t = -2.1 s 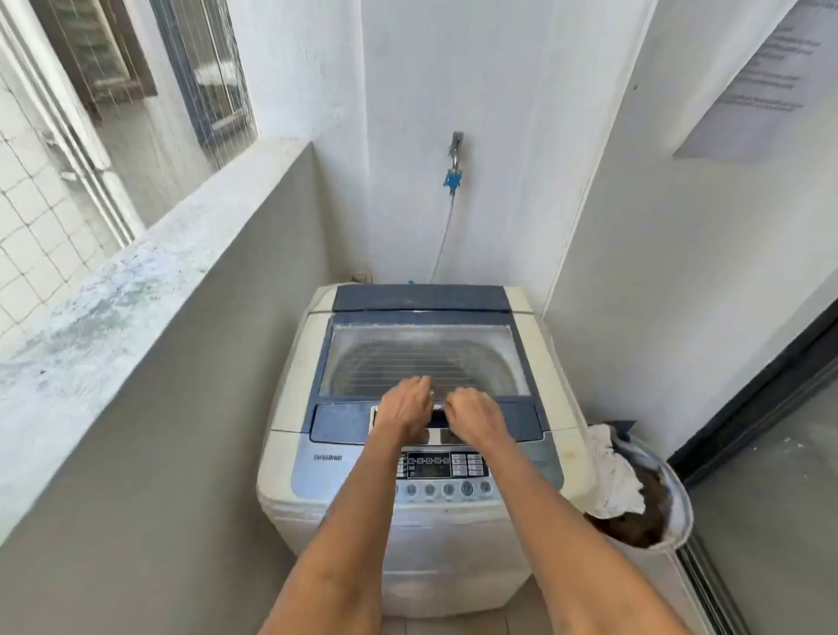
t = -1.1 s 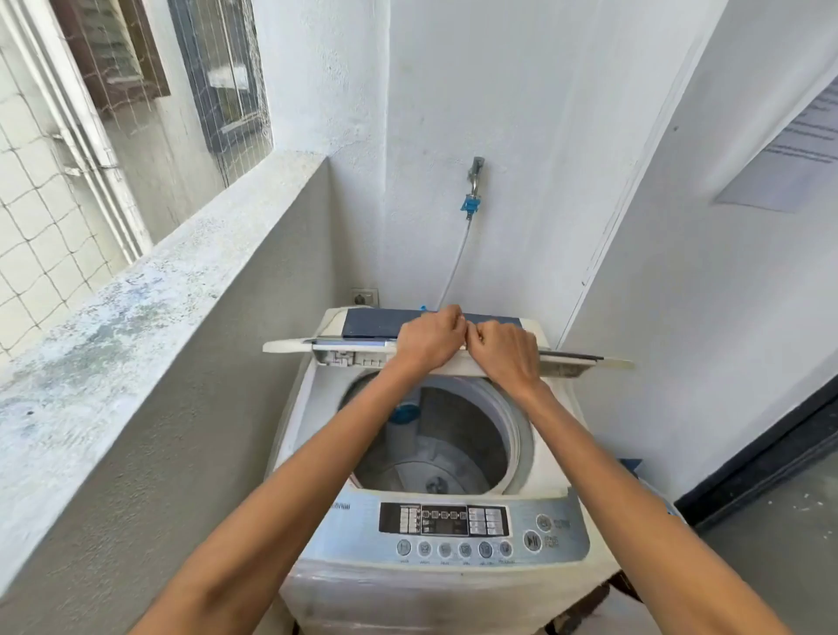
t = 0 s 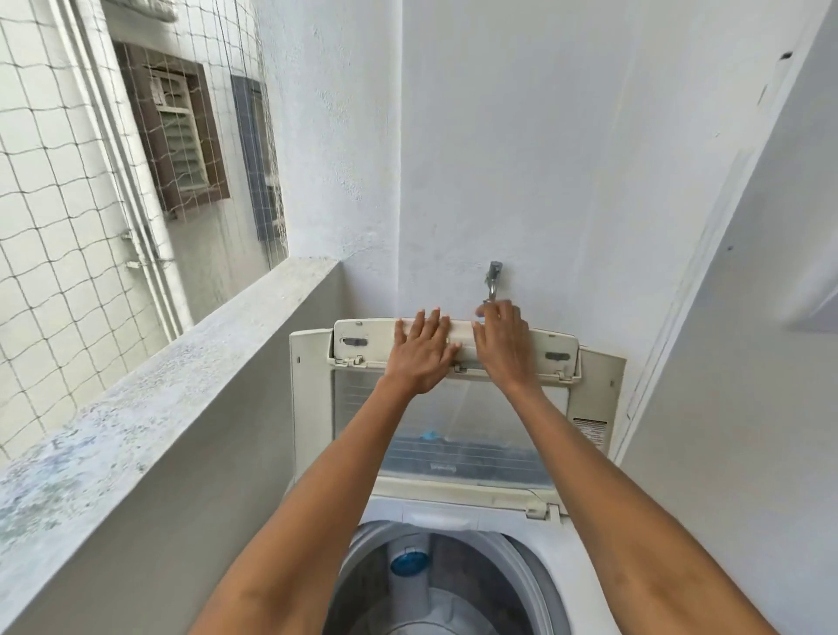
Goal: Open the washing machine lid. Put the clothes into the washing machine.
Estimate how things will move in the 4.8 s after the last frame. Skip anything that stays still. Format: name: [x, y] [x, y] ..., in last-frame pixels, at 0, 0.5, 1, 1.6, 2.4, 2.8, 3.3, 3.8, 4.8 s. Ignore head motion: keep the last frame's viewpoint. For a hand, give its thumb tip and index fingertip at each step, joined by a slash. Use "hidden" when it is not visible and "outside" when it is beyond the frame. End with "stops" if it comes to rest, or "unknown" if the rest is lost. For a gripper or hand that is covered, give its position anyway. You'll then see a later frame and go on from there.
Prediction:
left hand: [454, 342]/[444, 313] [452, 358]/[429, 326] [515, 436]/[505, 406] outside outside [756, 596]/[760, 602] outside outside outside
right hand: [478, 327]/[481, 320] [469, 348]/[480, 328] [542, 431]/[554, 410] outside outside outside outside outside outside

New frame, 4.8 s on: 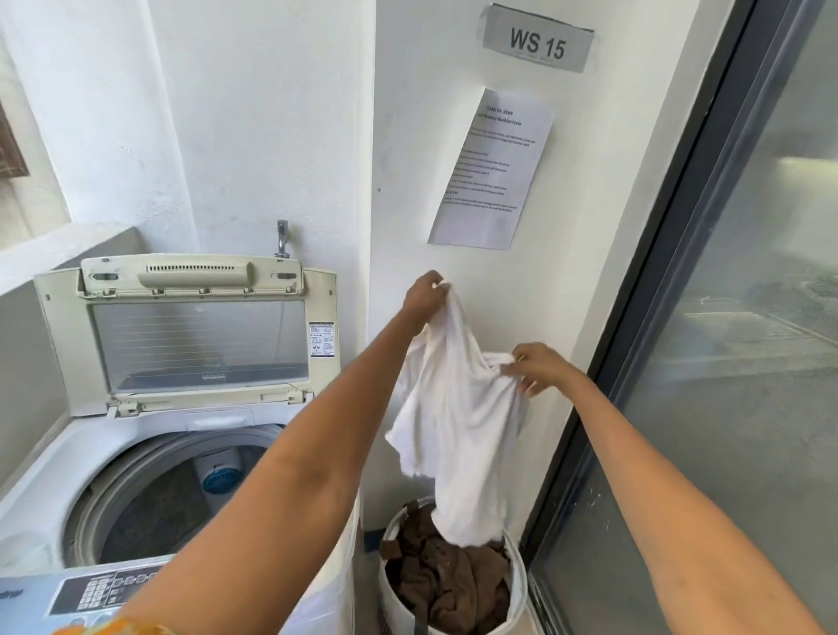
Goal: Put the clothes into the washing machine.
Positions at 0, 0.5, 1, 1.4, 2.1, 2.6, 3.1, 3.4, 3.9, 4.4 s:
white T-shirt: [458, 416] [423, 402] [424, 362] [408, 342] [270, 300] [192, 427] [219, 529] [217, 544] stops
left hand: [445, 285]/[448, 290] [449, 262]/[449, 265] [351, 288]/[349, 290] [346, 262]/[352, 262] [259, 101]/[252, 98] [161, 336]/[165, 338] [181, 475]/[178, 476] [210, 456]/[212, 462] [364, 380]/[369, 385] [456, 499]/[462, 506]
right hand: [503, 372]/[514, 371] [463, 306]/[476, 306] [481, 277]/[488, 254] [466, 286]/[474, 287] [264, 123]/[270, 138] [169, 334]/[176, 335] [216, 482]/[210, 481] [222, 472]/[221, 469] [372, 381]/[368, 392] [484, 516]/[478, 517]

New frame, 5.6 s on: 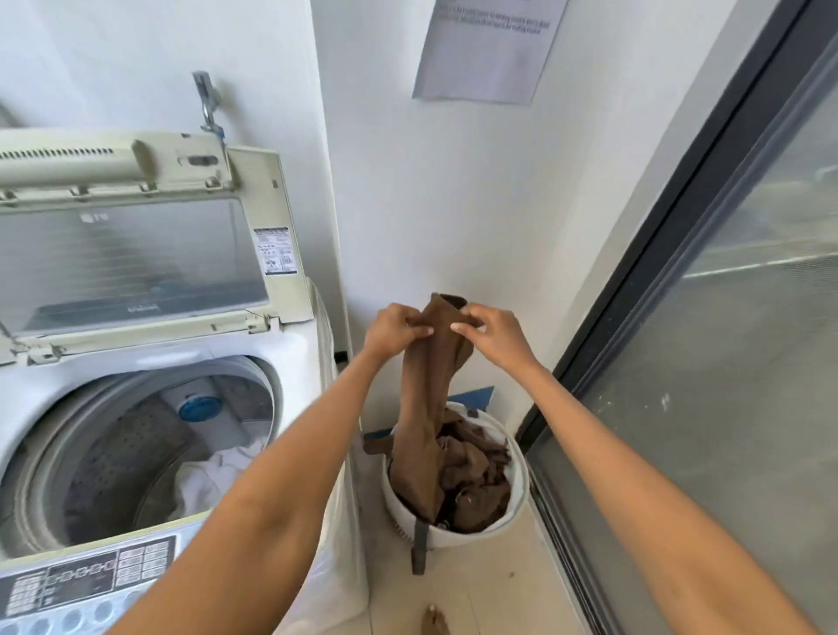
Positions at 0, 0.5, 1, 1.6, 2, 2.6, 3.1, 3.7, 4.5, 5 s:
brown jacket: [429, 426] [432, 436] [476, 376] [493, 346] [477, 371] [460, 365] [497, 354] [517, 345] [497, 307] [472, 293]
left hand: [429, 331]/[421, 333] [437, 227]/[449, 224] [438, 316]/[411, 305] [458, 247]/[456, 254] [439, 207]/[437, 217] [401, 222]/[396, 231] [393, 250]/[389, 253] [516, 245]/[518, 207] [503, 9]/[489, 14] [349, 105]/[340, 117]
right hand: [453, 327]/[457, 324] [423, 282]/[450, 281] [491, 93]/[522, 115] [540, 116]/[555, 133] [483, 308]/[515, 285] [520, 307]/[509, 310] [541, 207]/[533, 210] [541, 158]/[537, 165] [541, 227]/[552, 222] [584, 85]/[575, 96]

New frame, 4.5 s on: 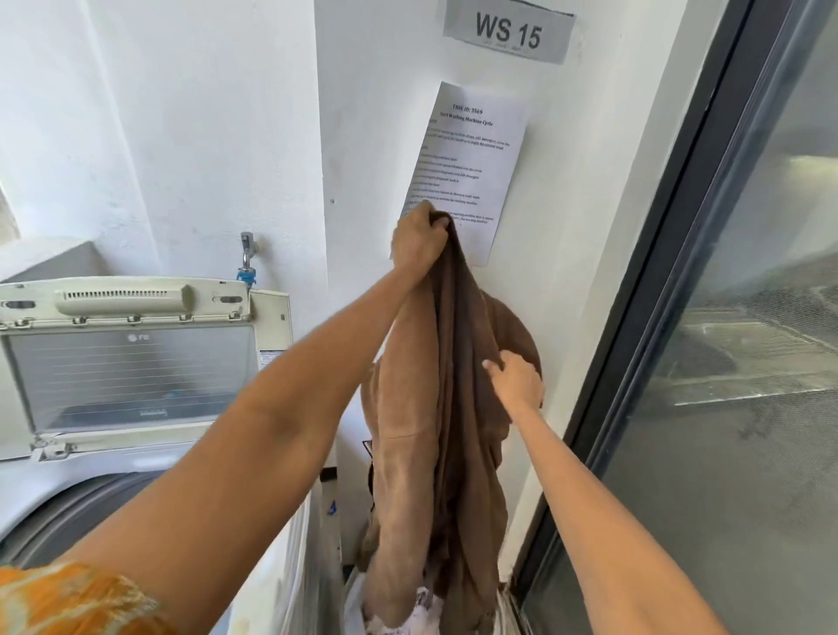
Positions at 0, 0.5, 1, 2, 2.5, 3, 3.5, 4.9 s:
brown jacket: [443, 426] [419, 415] [410, 422] [263, 420] outside outside [65, 453] [82, 593]
left hand: [440, 220]/[434, 221] [338, 270]/[332, 276] [399, 221]/[398, 233] [298, 132]/[271, 117] outside outside outside [153, 536]/[157, 547]
right hand: [487, 359]/[498, 355] [503, 263]/[500, 269] [442, 231]/[434, 232] [249, 335]/[334, 290] [18, 183]/[97, 187] [9, 257]/[79, 254] [106, 385]/[133, 368] [182, 553]/[188, 543]

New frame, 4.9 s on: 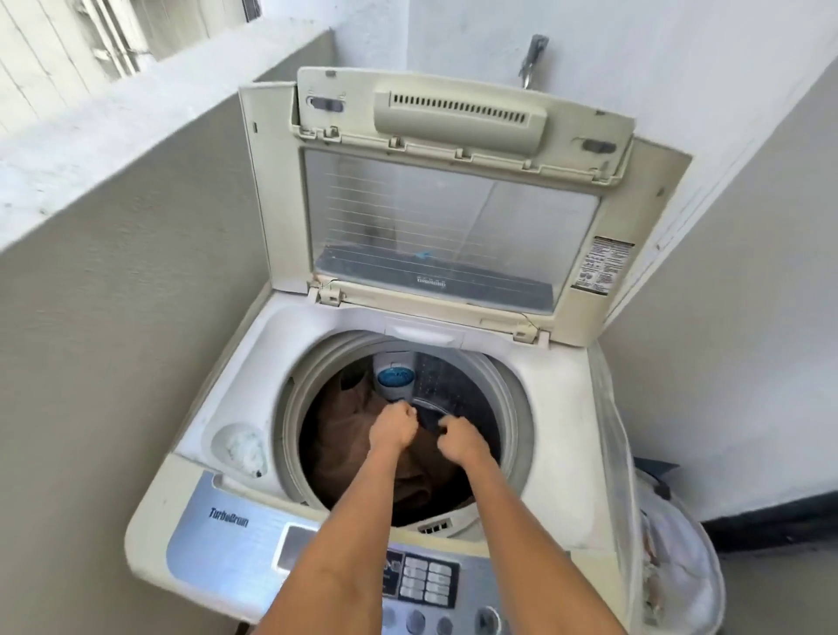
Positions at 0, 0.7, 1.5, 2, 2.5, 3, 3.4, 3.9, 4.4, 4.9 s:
brown jacket: [367, 452] [381, 487] stops
left hand: [415, 411]/[412, 419] outside outside outside outside outside outside outside outside unknown
right hand: [444, 439]/[439, 424] outside outside outside outside outside outside outside outside unknown

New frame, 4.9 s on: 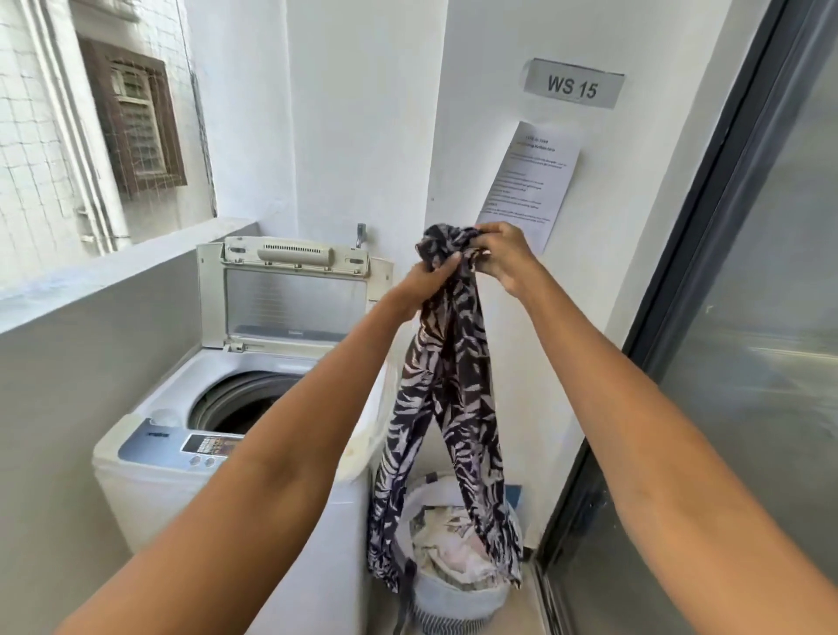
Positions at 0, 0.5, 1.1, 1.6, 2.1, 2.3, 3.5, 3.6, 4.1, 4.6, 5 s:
black and white leaf-print pants: [448, 386] [413, 365] [321, 314] [299, 330] [309, 429] [315, 444] [303, 396] [302, 416] [303, 446] [298, 438] [298, 438]
left hand: [459, 259]/[455, 268] [394, 225]/[394, 226] [218, 205]/[219, 204] [234, 225]/[239, 227] [266, 366]/[260, 365] [281, 380]/[281, 381] [288, 314]/[291, 313] [285, 338]/[291, 340] [270, 394]/[272, 412] [354, 339]/[358, 342] [459, 396]/[463, 398]
right hand: [472, 247]/[474, 231] [401, 356]/[440, 325] [307, 225]/[310, 215] [281, 239]/[279, 227] [287, 380]/[288, 371] [313, 389]/[315, 386] [291, 309]/[294, 304] [291, 339]/[292, 334] [288, 424]/[288, 424] [360, 340]/[358, 348] [464, 397]/[461, 402]

